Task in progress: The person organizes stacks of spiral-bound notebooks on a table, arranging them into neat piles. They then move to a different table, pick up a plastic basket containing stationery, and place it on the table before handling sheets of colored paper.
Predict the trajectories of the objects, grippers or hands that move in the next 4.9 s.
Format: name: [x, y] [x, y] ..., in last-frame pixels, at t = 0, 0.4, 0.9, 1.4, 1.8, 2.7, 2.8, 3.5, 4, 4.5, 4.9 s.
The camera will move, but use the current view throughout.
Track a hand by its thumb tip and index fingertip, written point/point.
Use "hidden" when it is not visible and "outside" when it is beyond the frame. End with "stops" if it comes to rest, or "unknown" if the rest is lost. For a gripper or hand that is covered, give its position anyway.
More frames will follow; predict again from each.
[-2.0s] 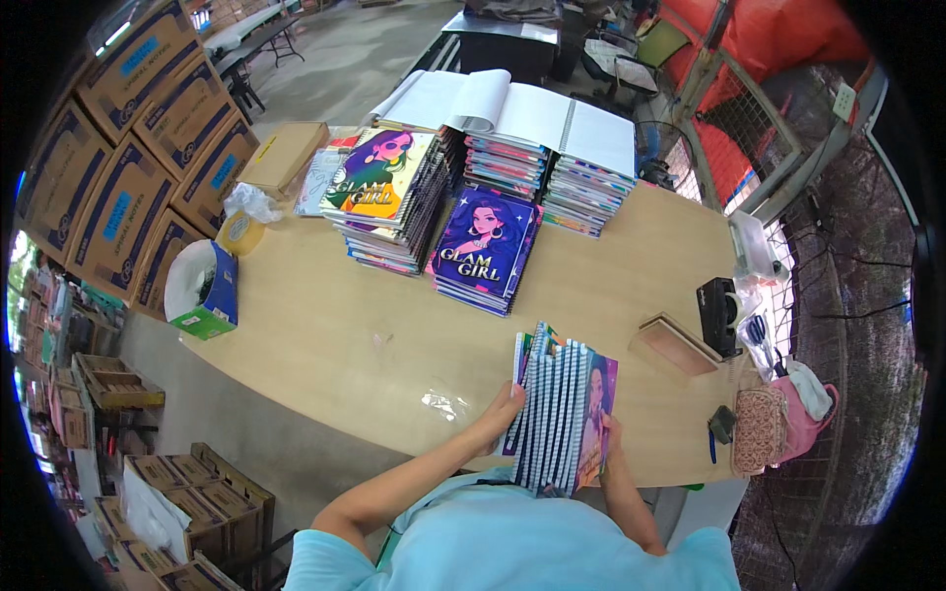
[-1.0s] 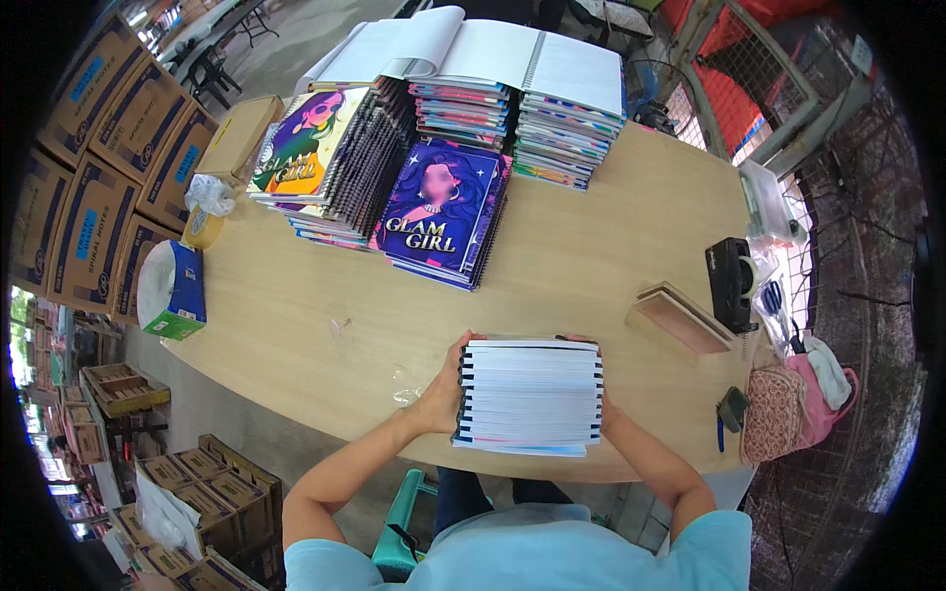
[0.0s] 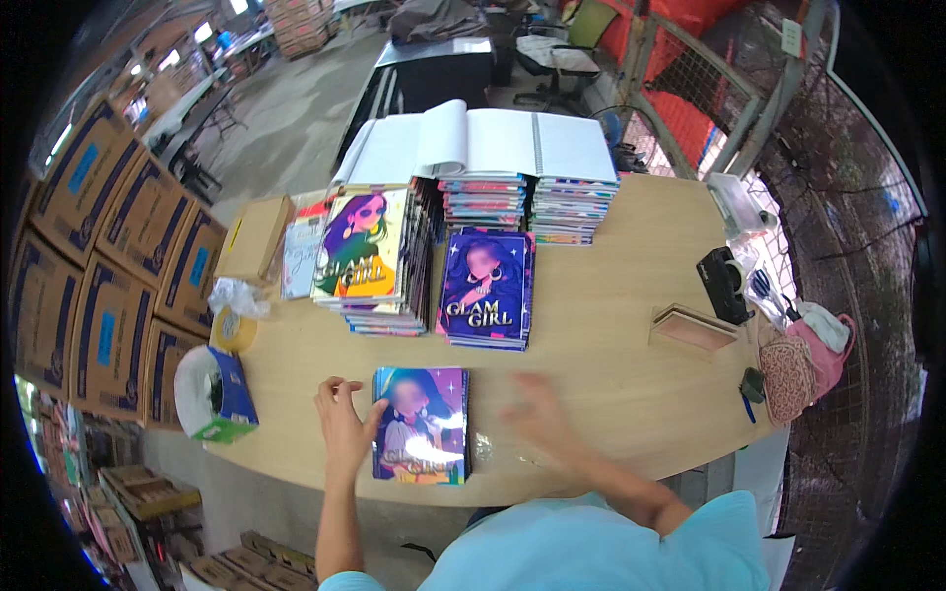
stack of dark blue Glam Girl notebooks: [485, 287] [483, 287] [562, 304] [594, 299] [589, 302] [629, 264] [635, 251] [655, 216] [681, 203] stops
brown cardboard holder: [693, 329] [693, 329] [693, 329] [683, 335] [679, 343] [679, 343] [679, 343] [679, 343] [679, 343] [695, 341] [713, 331]
left hand: [392, 410]/[358, 384] [447, 270]/[465, 285] [543, 294]/[540, 308] [525, 335]/[505, 341] [562, 325]/[556, 320] [604, 265]/[603, 266] [611, 250]/[614, 254] [641, 215]/[627, 210] [666, 196]/[654, 199] [657, 356]/[665, 323] [681, 349]/[678, 326]
right hand: [502, 415]/[516, 376] [521, 285]/[546, 287] [580, 305]/[584, 303] [686, 340]/[690, 308] [602, 250]/[587, 261] [654, 257]/[641, 268] [656, 244]/[642, 255] [669, 207]/[659, 223] [691, 195]/[682, 213] [721, 319]/[748, 288] [731, 313]/[756, 284]

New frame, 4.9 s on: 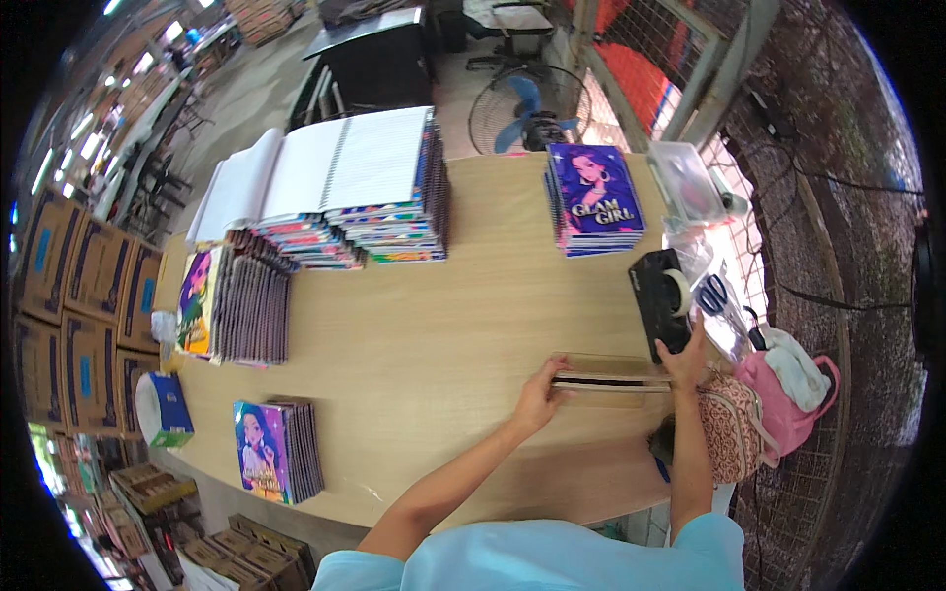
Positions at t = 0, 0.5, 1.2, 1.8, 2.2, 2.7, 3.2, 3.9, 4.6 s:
stack of multicolored blue-green Glam Girl notebooks: [396, 204] [396, 204] [400, 176] [394, 184] [398, 182] [399, 179] [421, 184] [518, 272] [508, 247]
left hand: [571, 391]/[567, 363] [377, 270]/[357, 261] [361, 182]/[346, 173] [361, 256]/[355, 233] [364, 253]/[356, 228] [350, 227]/[349, 228] [357, 224]/[394, 226] [482, 308]/[489, 305] [470, 254]/[457, 226]
right hand: [658, 343]/[699, 308] [589, 284]/[597, 244] [425, 164]/[445, 152] [408, 151]/[425, 171] [409, 148]/[412, 165] [422, 148]/[427, 163] [448, 168]/[444, 175] [555, 278]/[553, 280] [545, 241]/[566, 237]

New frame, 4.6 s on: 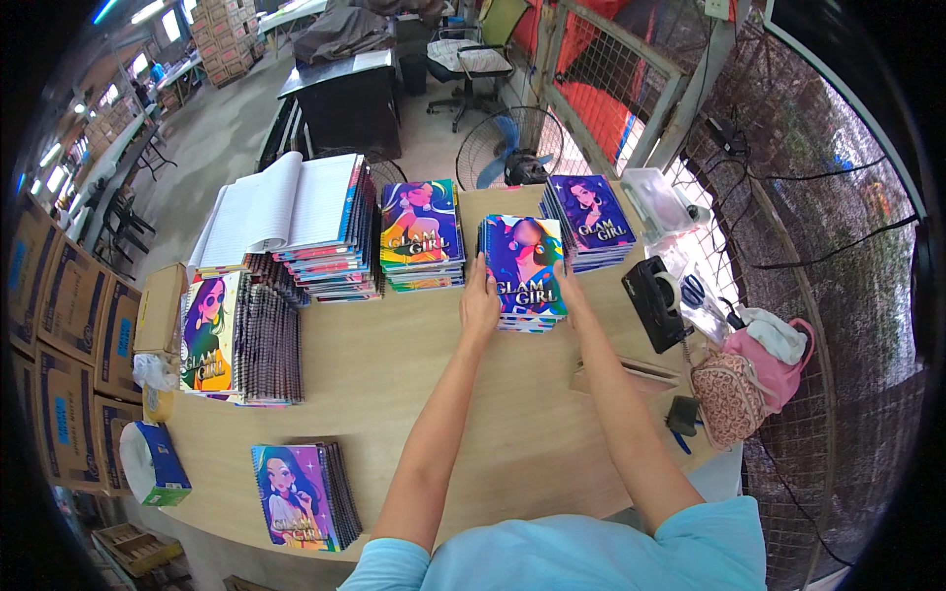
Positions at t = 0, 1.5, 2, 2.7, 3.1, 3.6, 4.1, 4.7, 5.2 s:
stack of multicolored blue-green Glam Girl notebooks: [523, 270] [511, 216] stops
left hand: [495, 277]/[480, 253] [502, 266]/[506, 269] [469, 315]/[450, 302] [479, 356]/[469, 347] [478, 361]/[470, 351] [435, 265]/[438, 240] [437, 263]/[440, 239] [502, 348]/[479, 320] [470, 370]/[453, 348]
right hand: [557, 262]/[568, 259] [552, 243]/[535, 255] [520, 250]/[515, 225] [544, 224]/[529, 190] [510, 251]/[505, 225] [515, 232]/[521, 214] [521, 233]/[547, 209] [614, 222]/[603, 247] [606, 252]/[616, 254]

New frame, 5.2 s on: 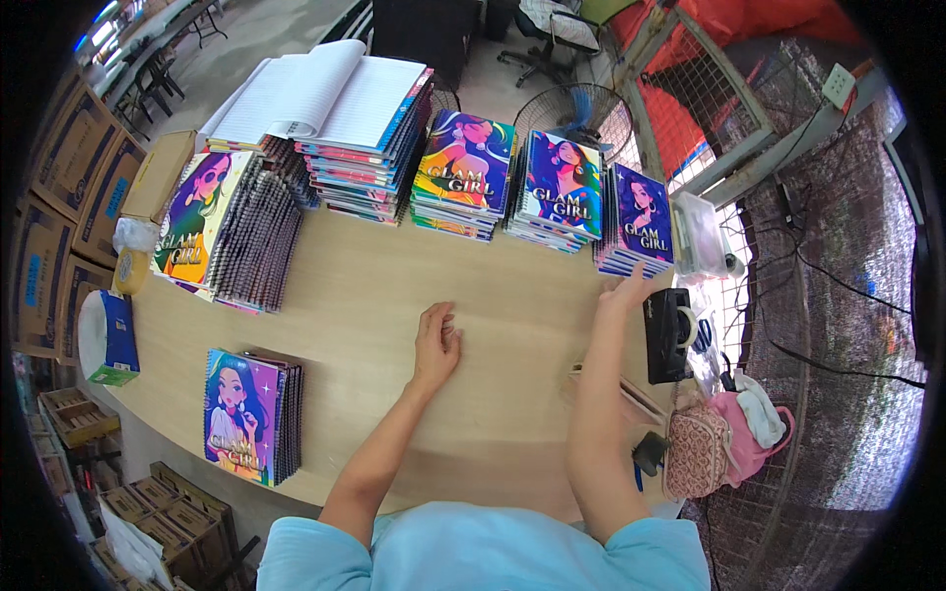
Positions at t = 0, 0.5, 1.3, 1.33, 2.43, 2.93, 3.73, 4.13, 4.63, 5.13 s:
left hand: [465, 332]/[455, 303] [491, 322]/[488, 292] [560, 261]/[527, 232] [561, 260]/[526, 231] [547, 268]/[525, 230] [542, 272]/[523, 231] [547, 268]/[519, 229] [540, 258]/[515, 227] [543, 254]/[521, 227] [520, 212]/[531, 216]
right hand: [641, 263]/[648, 269] [557, 275]/[583, 258] [590, 252]/[591, 253] [590, 252]/[591, 254] [587, 253]/[593, 247] [581, 256]/[593, 242] [577, 255]/[589, 243] [623, 220]/[593, 234] [612, 212]/[596, 224] [592, 204]/[592, 218]

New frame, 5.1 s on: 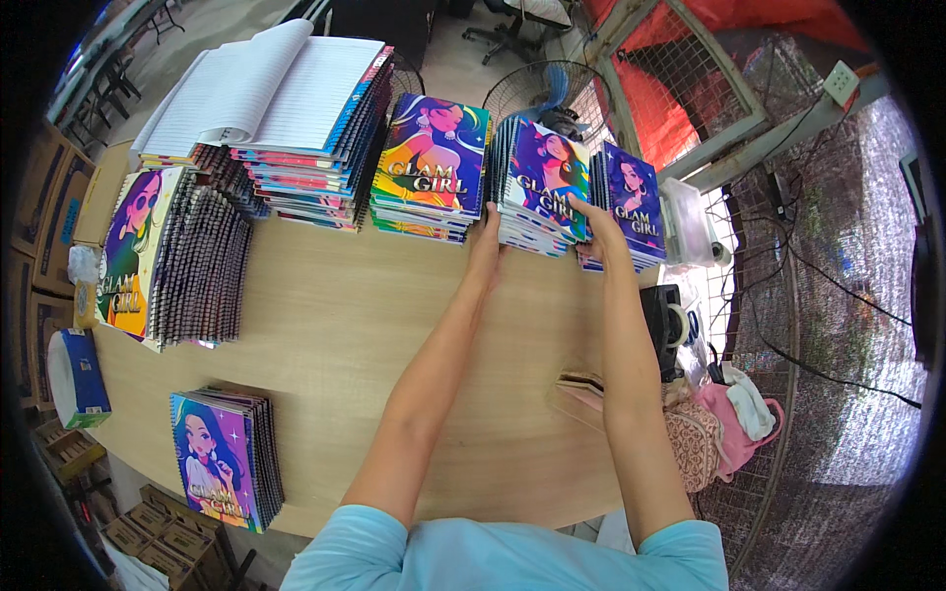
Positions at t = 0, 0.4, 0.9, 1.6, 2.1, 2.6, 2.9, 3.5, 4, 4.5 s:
stack of multicolored blue-green Glam Girl notebooks: [540, 185] [544, 246] [589, 294] [515, 432] [459, 422] [457, 416] [472, 431] [482, 439] [478, 366] [481, 364]
left hand: [489, 208]/[502, 212] [504, 247]/[512, 244] [592, 342]/[524, 276] [455, 464]/[448, 388] [406, 441]/[402, 395] [430, 424]/[403, 389] [439, 463]/[415, 389] [432, 451]/[425, 367] [451, 369]/[443, 341] [454, 365]/[443, 340]
right hand: [570, 196]/[568, 210] [583, 274]/[574, 264] [628, 334]/[626, 299] [538, 466]/[549, 416] [484, 424]/[501, 392] [485, 420]/[491, 384] [503, 452]/[502, 395] [510, 456]/[528, 386] [516, 357]/[524, 343] [537, 273]/[577, 270]

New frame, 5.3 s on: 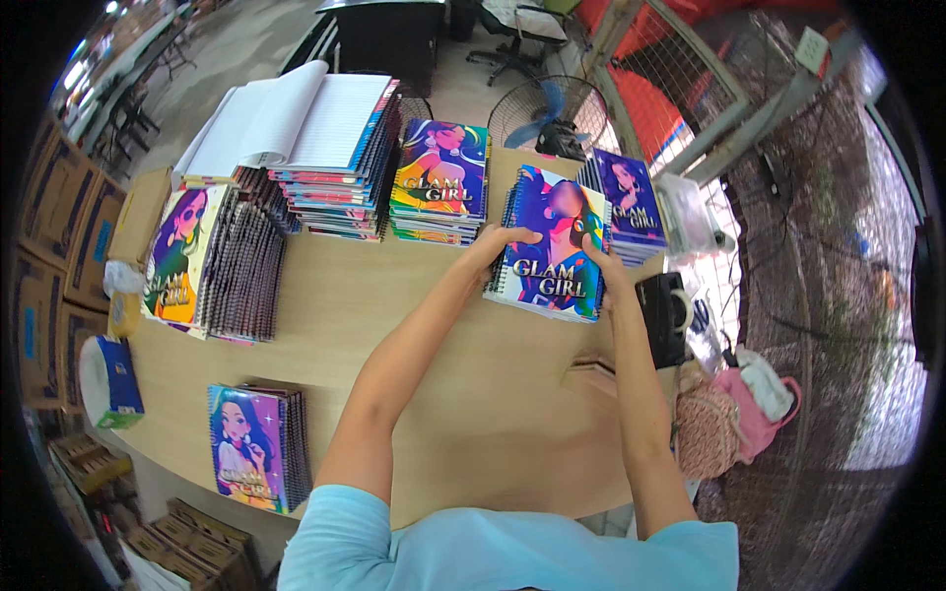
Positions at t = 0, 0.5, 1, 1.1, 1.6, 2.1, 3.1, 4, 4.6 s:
stack of purple-teal notebooks with blue-haired girl cover: [254, 448] [254, 448] [254, 448] [254, 448] [254, 448] [262, 424] [520, 346] [557, 336] [579, 335]
stack of multicolored blue-green Glam Girl notebooks: [550, 244] [542, 245] [538, 207] [537, 197] stops
brown cardboard holder: [594, 372] [594, 372] [594, 372] [594, 372] [594, 372] [594, 372] [594, 372] [673, 387] [704, 232]
black tape dispenser: [662, 319] [662, 319] [662, 319] [662, 319] [662, 319] [662, 319] [672, 318] [690, 326] [690, 326]
left hand: [537, 240]/[538, 234] [521, 243]/[511, 243] [515, 232]/[499, 227] [515, 221]/[503, 221] [503, 376]/[485, 342] [215, 439]/[227, 425] [494, 362]/[498, 352] [534, 342]/[532, 336] [562, 343]/[554, 329]
right hand: [584, 237]/[584, 237] [576, 243]/[568, 254] [562, 209]/[547, 224] [561, 197]/[545, 216] [600, 385]/[612, 329] [397, 445]/[408, 408] [640, 321]/[696, 289] [667, 403]/[681, 385] [708, 224]/[718, 200]

